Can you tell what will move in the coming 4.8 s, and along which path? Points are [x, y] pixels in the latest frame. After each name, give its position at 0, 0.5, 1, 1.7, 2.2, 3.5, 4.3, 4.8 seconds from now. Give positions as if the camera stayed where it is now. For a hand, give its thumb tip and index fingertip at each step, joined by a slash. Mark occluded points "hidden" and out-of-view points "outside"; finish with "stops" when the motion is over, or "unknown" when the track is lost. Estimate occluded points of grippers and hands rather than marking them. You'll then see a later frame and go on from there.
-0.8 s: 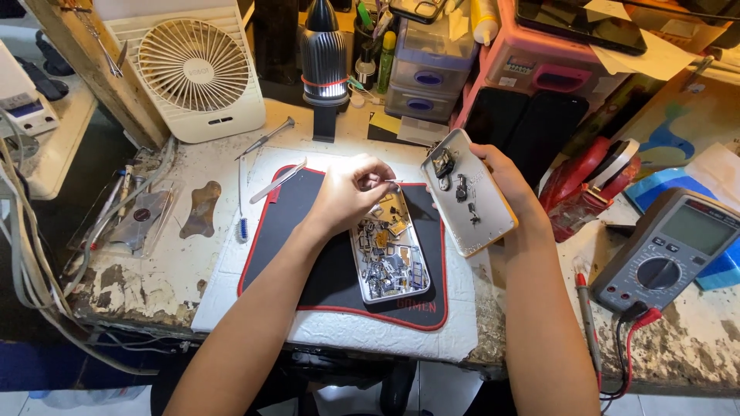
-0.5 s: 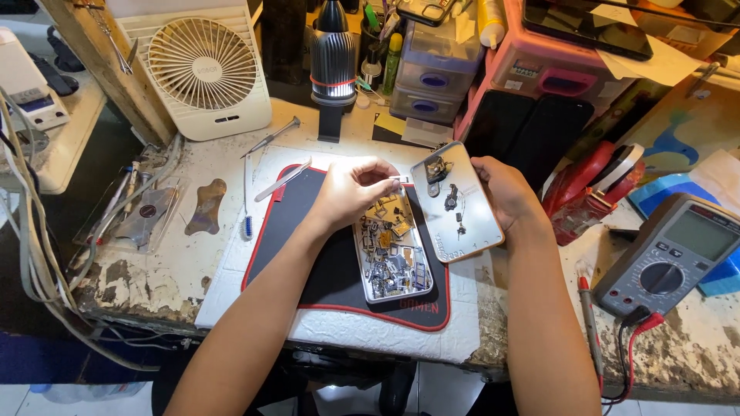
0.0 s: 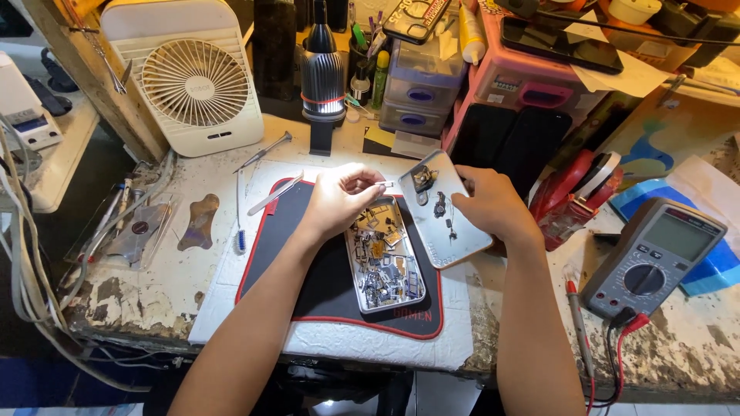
silver tin lid with small dark parts on it: [443, 209] [438, 181] [443, 169] [457, 174] stops
small metal SIM card tray: [386, 184] [367, 171] [359, 168] [350, 165] [355, 169] [365, 185] stops
left hand: [380, 190]/[385, 183] [363, 174]/[367, 168] [352, 169]/[357, 164] [346, 167]/[351, 163] [348, 170]/[354, 167] [362, 186]/[369, 180] stops
right hand: [451, 203]/[450, 173] [453, 166]/[444, 146] [462, 165]/[459, 140] [374, 217]/[365, 214] [380, 211]/[367, 212] [402, 199]/[394, 197] [394, 206]/[391, 204] [394, 210]/[384, 207]

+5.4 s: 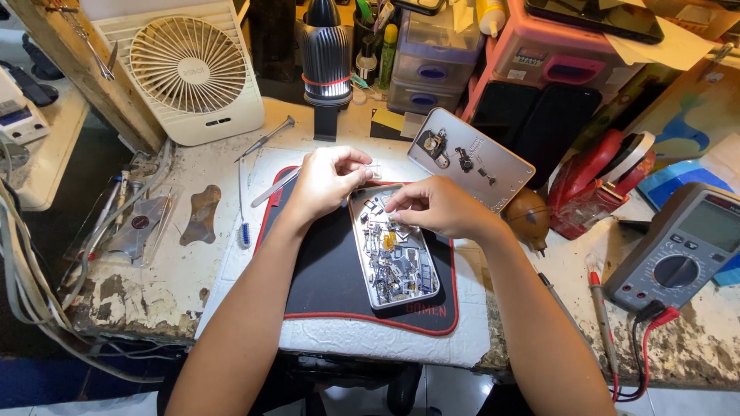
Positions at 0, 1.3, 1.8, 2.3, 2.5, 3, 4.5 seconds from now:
right hand: [400, 217]/[389, 214] [405, 202]/[397, 198] [407, 202]/[400, 198] [412, 200]/[399, 197] [403, 198]/[395, 191] [398, 203]/[386, 194] [384, 240]/[385, 219]

